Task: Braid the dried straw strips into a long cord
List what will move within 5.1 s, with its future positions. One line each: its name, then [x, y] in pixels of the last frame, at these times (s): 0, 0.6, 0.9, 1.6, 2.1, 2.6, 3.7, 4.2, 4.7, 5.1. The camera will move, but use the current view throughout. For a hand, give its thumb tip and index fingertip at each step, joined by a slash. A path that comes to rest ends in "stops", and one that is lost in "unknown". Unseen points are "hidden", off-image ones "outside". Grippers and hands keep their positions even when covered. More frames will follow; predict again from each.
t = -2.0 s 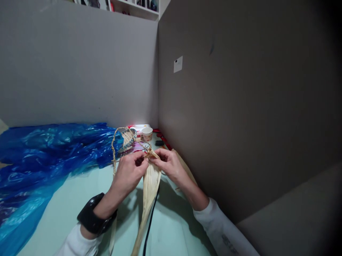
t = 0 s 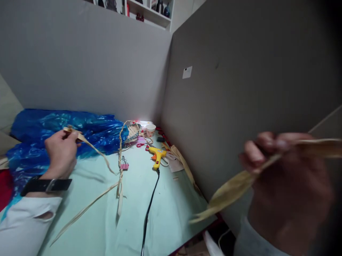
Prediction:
braided straw cord: [120, 149] [120, 149] [120, 149] [120, 159] [121, 156] [120, 153] stops
wide dried husk leaf: [251, 178] [173, 154] [176, 156] [184, 162] stops
narrow dried straw strip: [94, 148] [72, 185] [84, 190] [156, 188] [155, 192] [148, 197] [146, 191] stops
left hand: [81, 132]/[81, 133] [90, 150]/[88, 153] [107, 155]/[106, 158] [117, 185]/[115, 187] [114, 184]/[113, 187] [120, 180]/[117, 182] [124, 173]/[122, 178] [123, 173]/[121, 177] stops
right hand: [268, 144]/[261, 142] [177, 154]/[174, 148] [166, 156]/[160, 147] [134, 157]/[132, 160] [129, 169]/[130, 173] [121, 177]/[124, 173] [122, 176]/[122, 178] [123, 177]/[123, 180] [125, 172]/[125, 178] [125, 172]/[126, 177]

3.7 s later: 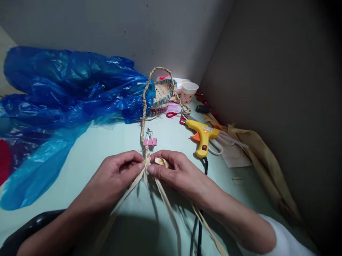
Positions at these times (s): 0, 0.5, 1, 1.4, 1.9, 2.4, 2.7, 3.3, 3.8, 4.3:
narrow dried straw strip: [198, 213] [194, 214] [191, 211] [191, 210] [193, 214] [193, 213] [156, 170] [190, 214] [181, 220] [190, 221]
left hand: [151, 164]/[148, 167] [149, 162]/[146, 165] [151, 163]/[144, 165] [152, 164]/[144, 165] [153, 166]/[146, 166] [152, 164]/[148, 163] [152, 161]/[148, 163] [149, 165]/[148, 165] [147, 163]/[143, 176] [146, 185]/[151, 173]
right hand: [149, 169]/[148, 168] [149, 169]/[150, 173] [153, 160]/[153, 168] [153, 160]/[154, 168] [153, 163]/[155, 173] [153, 163]/[155, 171] [150, 172]/[147, 179] [147, 164]/[151, 178] stops

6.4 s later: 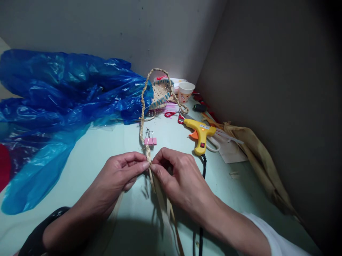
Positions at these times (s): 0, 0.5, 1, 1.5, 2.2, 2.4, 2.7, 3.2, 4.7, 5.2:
narrow dried straw strip: [171, 213] [157, 217] [149, 216] [149, 213] [154, 168] [151, 169] [164, 225] [186, 244] [191, 236] [197, 237]
left hand: [151, 162]/[150, 164] [155, 168]/[149, 166] [151, 162]/[148, 164] [149, 162]/[147, 163] [153, 164]/[149, 162] [153, 164]/[149, 162] [152, 165]/[149, 162] [143, 168]/[140, 167] [148, 185]/[151, 180] [157, 168]/[156, 171]
right hand: [155, 166]/[154, 171] [156, 171]/[154, 177] [156, 173]/[150, 175] [157, 168]/[155, 174] [152, 184]/[145, 183] [145, 189]/[147, 190] [148, 168]/[145, 174] [150, 171]/[151, 184] [151, 170]/[156, 188] [155, 167]/[155, 184]

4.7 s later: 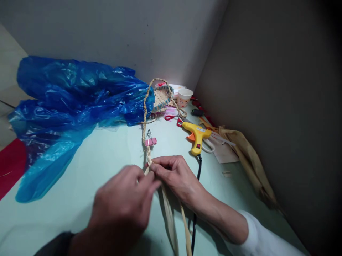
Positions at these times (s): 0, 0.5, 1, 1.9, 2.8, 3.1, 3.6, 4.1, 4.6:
narrow dried straw strip: [185, 220] [190, 221] [212, 236] hidden hidden hidden hidden hidden hidden
left hand: [149, 178]/[152, 175] [157, 163]/[156, 167] [152, 166]/[148, 175] [150, 167]/[148, 172] [153, 165]/[150, 169] [152, 165]/[150, 169] [152, 165]/[149, 159] [151, 167]/[146, 167] [150, 166]/[146, 169]
right hand: [152, 165]/[155, 181] [155, 163]/[155, 177] [157, 169]/[156, 172] [155, 185]/[148, 181] [154, 170]/[153, 180] [150, 169]/[150, 182] [152, 168]/[149, 179] [150, 169]/[146, 174] [150, 165]/[148, 174]

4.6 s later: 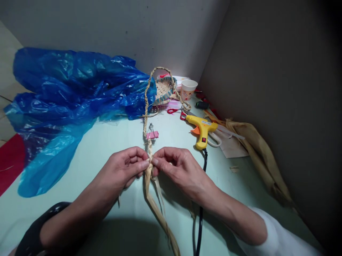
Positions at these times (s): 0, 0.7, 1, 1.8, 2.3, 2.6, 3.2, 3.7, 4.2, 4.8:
left hand: [153, 160]/[148, 163] [153, 164]/[143, 158] [150, 165]/[149, 168] [150, 167]/[150, 166] [153, 163]/[152, 171] [148, 158]/[150, 165] [147, 163]/[150, 166] [147, 162]/[151, 164] [149, 162]/[152, 167] [144, 168]/[146, 170]
right hand: [153, 159]/[151, 168] [149, 162]/[147, 168] [152, 161]/[152, 171] [153, 157]/[149, 164] [155, 158]/[151, 162] [155, 156]/[150, 162] [154, 156]/[152, 167] [154, 161]/[146, 158] [153, 161]/[149, 164] [150, 163]/[151, 170]

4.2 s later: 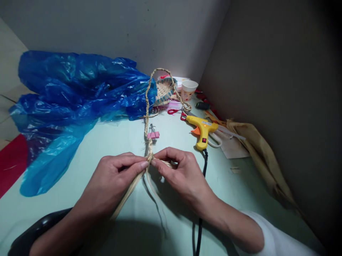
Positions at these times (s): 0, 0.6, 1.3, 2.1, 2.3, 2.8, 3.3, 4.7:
left hand: [149, 162]/[152, 167] [144, 168]/[146, 170] [149, 166]/[155, 168] [144, 171]/[151, 160] [146, 172]/[153, 160] [149, 163]/[154, 162] [147, 167]/[151, 177] [148, 186]/[162, 178]
right hand: [153, 161]/[149, 164] [150, 163]/[151, 170] [156, 164]/[159, 170] [150, 164]/[146, 169] [152, 161]/[147, 168] [153, 158]/[146, 163] [149, 164]/[142, 165] [153, 161]/[147, 173]

